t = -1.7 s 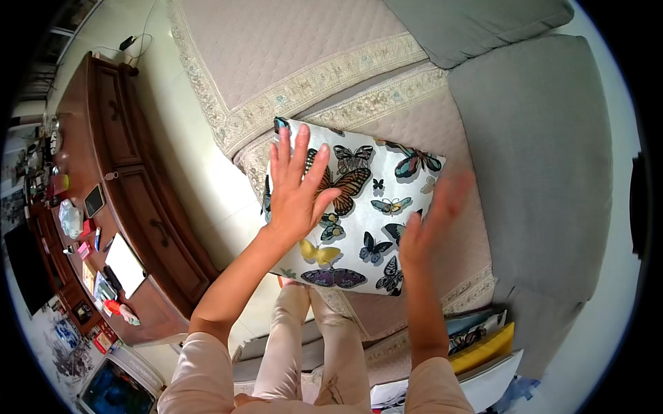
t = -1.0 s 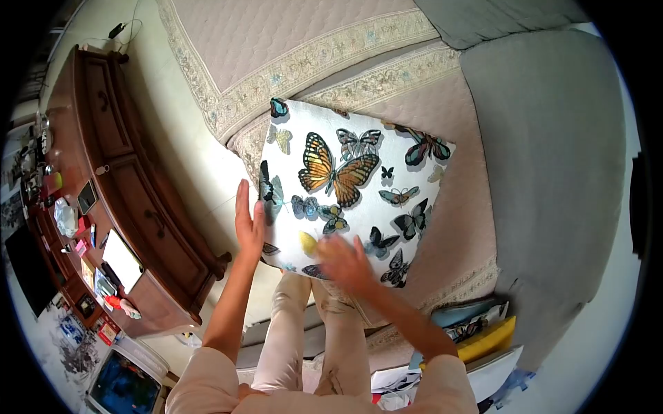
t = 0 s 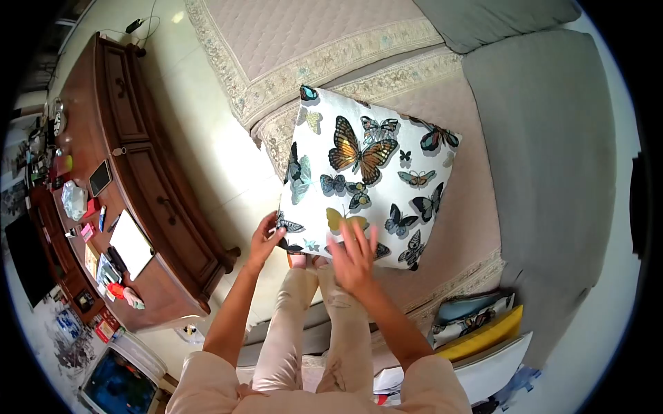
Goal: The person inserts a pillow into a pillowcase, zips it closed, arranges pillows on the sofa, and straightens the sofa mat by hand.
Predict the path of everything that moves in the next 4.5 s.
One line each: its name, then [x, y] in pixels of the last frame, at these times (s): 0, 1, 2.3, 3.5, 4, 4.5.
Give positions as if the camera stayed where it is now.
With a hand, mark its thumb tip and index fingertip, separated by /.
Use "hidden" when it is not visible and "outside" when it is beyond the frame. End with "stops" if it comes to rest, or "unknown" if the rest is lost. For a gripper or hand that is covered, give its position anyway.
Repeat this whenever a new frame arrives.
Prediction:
butterfly-print pillow: [363, 178] [399, 243] [377, 224] [386, 225] [429, 202] [413, 195]
left hand: [285, 229]/[279, 214] [253, 301]/[228, 248] [264, 132]/[258, 124] [315, 221]/[330, 226] [370, 182]/[359, 145] [406, 179]/[414, 151]
right hand: [340, 241]/[340, 222] [525, 279]/[526, 254] [447, 300]/[443, 297] [450, 249]/[442, 247] [493, 246]/[508, 233] [436, 186]/[446, 164]

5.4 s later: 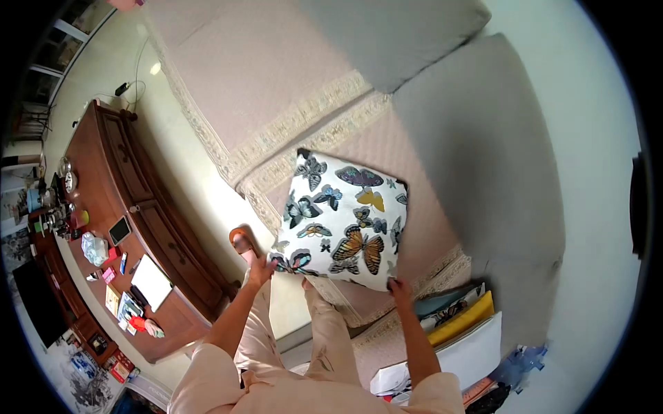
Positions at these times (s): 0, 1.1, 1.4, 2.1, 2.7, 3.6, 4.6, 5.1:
butterfly-print pillow: [342, 219] [72, 97] [72, 61] outside outside outside outside outside
left hand: [276, 262]/[274, 264] [37, 152]/[38, 161] [38, 103]/[37, 107] [99, 6]/[97, 10] outside [153, 0]/[149, 1] outside outside
right hand: [392, 281]/[392, 283] [120, 28]/[119, 29] outside/[116, 0] outside outside outside outside outside

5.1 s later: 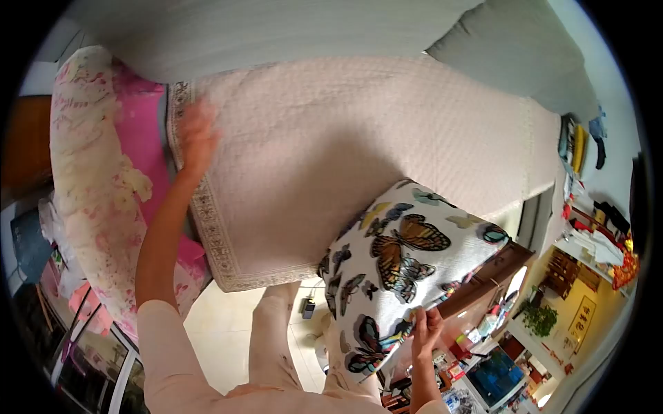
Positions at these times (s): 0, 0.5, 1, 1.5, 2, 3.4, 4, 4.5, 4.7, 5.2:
butterfly-print pillow: [402, 267] [399, 270] [399, 302] [217, 261] [148, 205] [161, 209] stops
left hand: [212, 131]/[202, 108] [207, 198]/[191, 184] [228, 287]/[220, 284] [168, 340]/[167, 307] [130, 327]/[107, 295] [270, 384]/[267, 375] [339, 358]/[336, 353] [446, 281]/[444, 272] [511, 222]/[508, 220] [549, 222]/[546, 223]
right hand: [420, 309]/[417, 316] [418, 307]/[417, 319] [431, 346]/[428, 360] outside [185, 399]/[183, 388] [387, 403]/[385, 400] [458, 371]/[454, 370] [492, 348]/[488, 347] [507, 348]/[503, 348] [531, 305]/[527, 306]

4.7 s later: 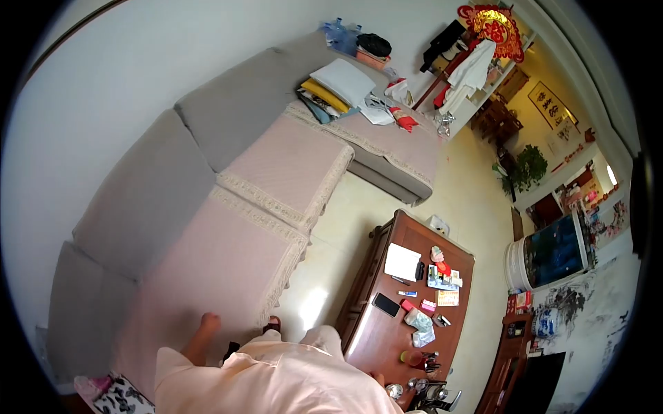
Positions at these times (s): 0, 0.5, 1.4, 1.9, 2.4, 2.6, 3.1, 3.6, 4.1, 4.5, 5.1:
light gray pillow: [343, 82] [343, 82] [343, 82] [340, 83] [339, 53] [321, 52] [324, 125] [302, 102] [287, 101] [309, 106] [306, 143]
yellow pillow: [324, 96] [324, 96] [324, 96] [324, 96] [324, 96] [324, 96] [324, 96] [324, 96] [333, 79] [334, 54] [324, 75]
left hand: [219, 320]/[219, 321] [301, 235]/[301, 238] [314, 141]/[315, 145] [331, 132]/[332, 134] [329, 105]/[326, 105] [317, 79]/[311, 87] [311, 152]/[313, 154] [307, 102]/[311, 106] [290, 103]/[295, 104] [304, 110]/[311, 109] [313, 153]/[326, 152]
right hand: [366, 375]/[365, 377] [398, 287]/[396, 291] [377, 110]/[376, 113] [365, 86]/[363, 93] [356, 51]/[356, 54] [342, 64]/[341, 60] [338, 118]/[333, 120] [350, 108]/[352, 111] [346, 86]/[344, 90] [347, 43]/[347, 46] [344, 49]/[346, 52]

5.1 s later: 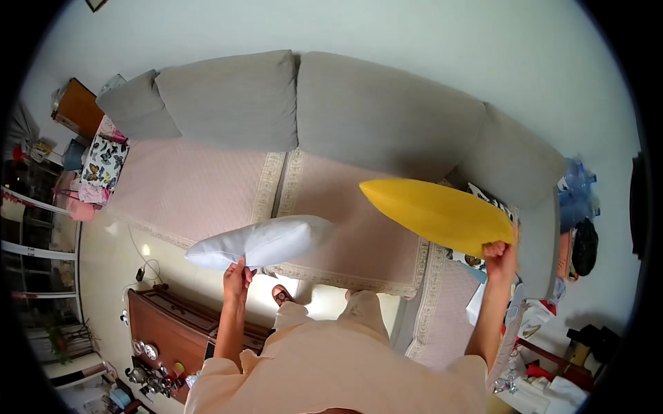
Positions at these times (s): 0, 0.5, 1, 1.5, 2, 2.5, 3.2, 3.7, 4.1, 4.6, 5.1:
light gray pillow: [261, 242] [171, 275] [126, 229] [120, 160] [134, 136] [144, 135] stops
yellow pillow: [440, 215] [243, 242] [195, 211] [149, 172] [123, 156] [122, 121] [152, 123] [125, 130] [123, 126] [170, 111] [183, 155]
left hand: [239, 257]/[244, 274] [156, 271]/[159, 281] [96, 228]/[98, 236] [101, 156]/[101, 161] [117, 123]/[119, 124] [153, 140]/[160, 134] [143, 128]/[146, 124] [141, 125]/[141, 121] [119, 123]/[120, 118] [147, 134]/[161, 131] [133, 182]/[140, 173]
right hand: [514, 225]/[505, 234] [369, 227]/[361, 234] [284, 193]/[274, 201] [205, 185]/[199, 190] [148, 170]/[142, 174] [135, 140]/[131, 145] [207, 126]/[203, 127] [155, 122]/[161, 106] [139, 116]/[142, 115] [143, 121]/[160, 109] [140, 163]/[153, 155]

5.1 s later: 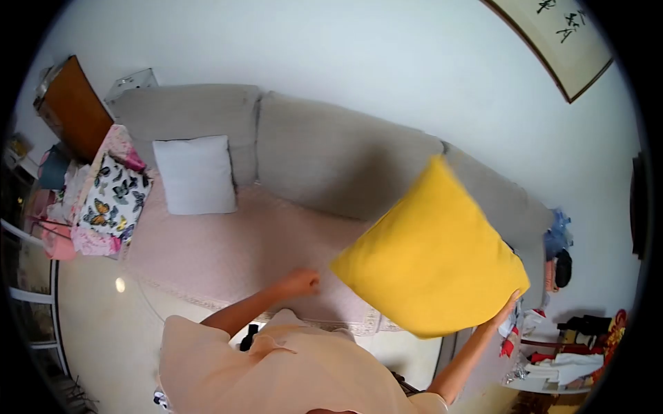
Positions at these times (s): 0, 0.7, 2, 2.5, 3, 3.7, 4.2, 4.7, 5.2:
yellow pillow: [431, 257] [297, 299] [346, 201] stops
left hand: [337, 289]/[342, 273] [351, 298]/[355, 287] [319, 181]/[308, 174] [251, 287]/[250, 287] [199, 252]/[200, 253] [135, 128]/[127, 132] [133, 97]/[127, 104] [123, 101]/[122, 107] [125, 102]/[125, 106]
right hand: [507, 287]/[501, 277] [409, 310]/[414, 281] [365, 369]/[366, 370] [378, 346]/[376, 348] [348, 326]/[347, 328] [247, 112]/[258, 106] [251, 100]/[260, 104] [244, 100]/[247, 102] [248, 98]/[254, 102]

